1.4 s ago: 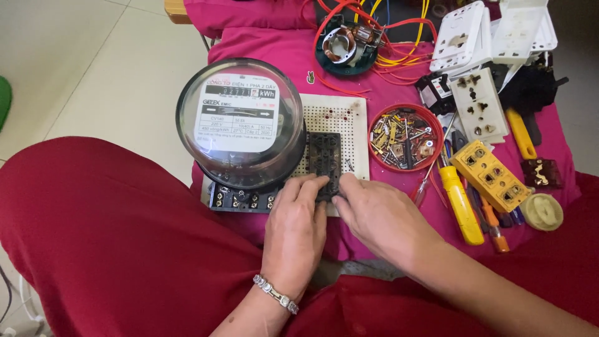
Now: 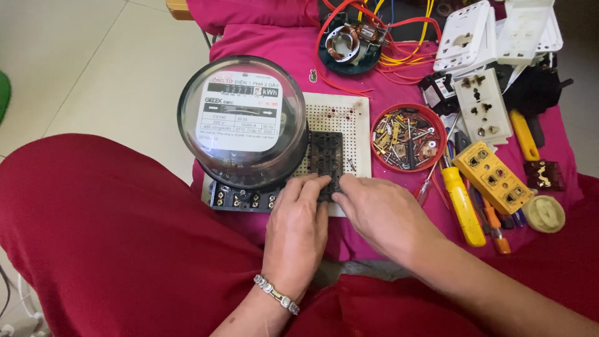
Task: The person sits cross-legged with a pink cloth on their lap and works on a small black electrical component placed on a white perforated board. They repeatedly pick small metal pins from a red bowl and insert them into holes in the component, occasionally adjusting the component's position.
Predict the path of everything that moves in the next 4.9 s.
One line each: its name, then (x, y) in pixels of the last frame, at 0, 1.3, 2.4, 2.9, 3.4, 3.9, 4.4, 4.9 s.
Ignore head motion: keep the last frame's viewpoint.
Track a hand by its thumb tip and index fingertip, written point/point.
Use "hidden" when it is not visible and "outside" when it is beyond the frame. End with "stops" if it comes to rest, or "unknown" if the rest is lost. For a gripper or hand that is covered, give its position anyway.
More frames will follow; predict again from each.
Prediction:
left hand: (319, 209)/(327, 180) (318, 210)/(325, 182) (318, 207)/(324, 182) (318, 208)/(324, 182) (317, 209)/(324, 182) (327, 213)/(333, 175) (340, 212)/(343, 186) (335, 214)/(341, 191)
right hand: (340, 198)/(354, 195) (337, 124)/(329, 118) (329, 135)/(320, 131) (326, 136)/(317, 132) (324, 132)/(318, 133) (369, 130)/(364, 119) (421, 179)/(435, 196) (425, 187)/(443, 197)

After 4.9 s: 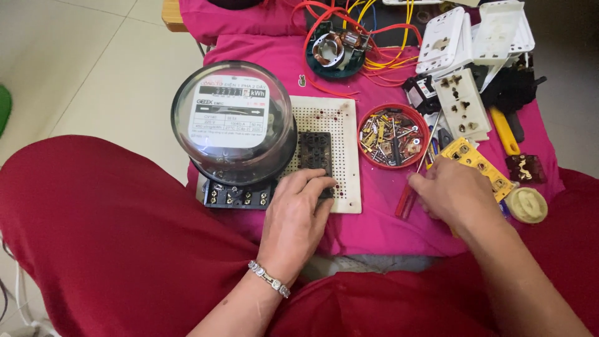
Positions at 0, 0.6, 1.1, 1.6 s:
red-handled screwdriver: (416, 176) (414, 181) (485, 96) (492, 99)
right hand: (415, 179)/(433, 189) (419, 203)/(404, 185) (492, 94)/(504, 80) (508, 74)/(505, 77)

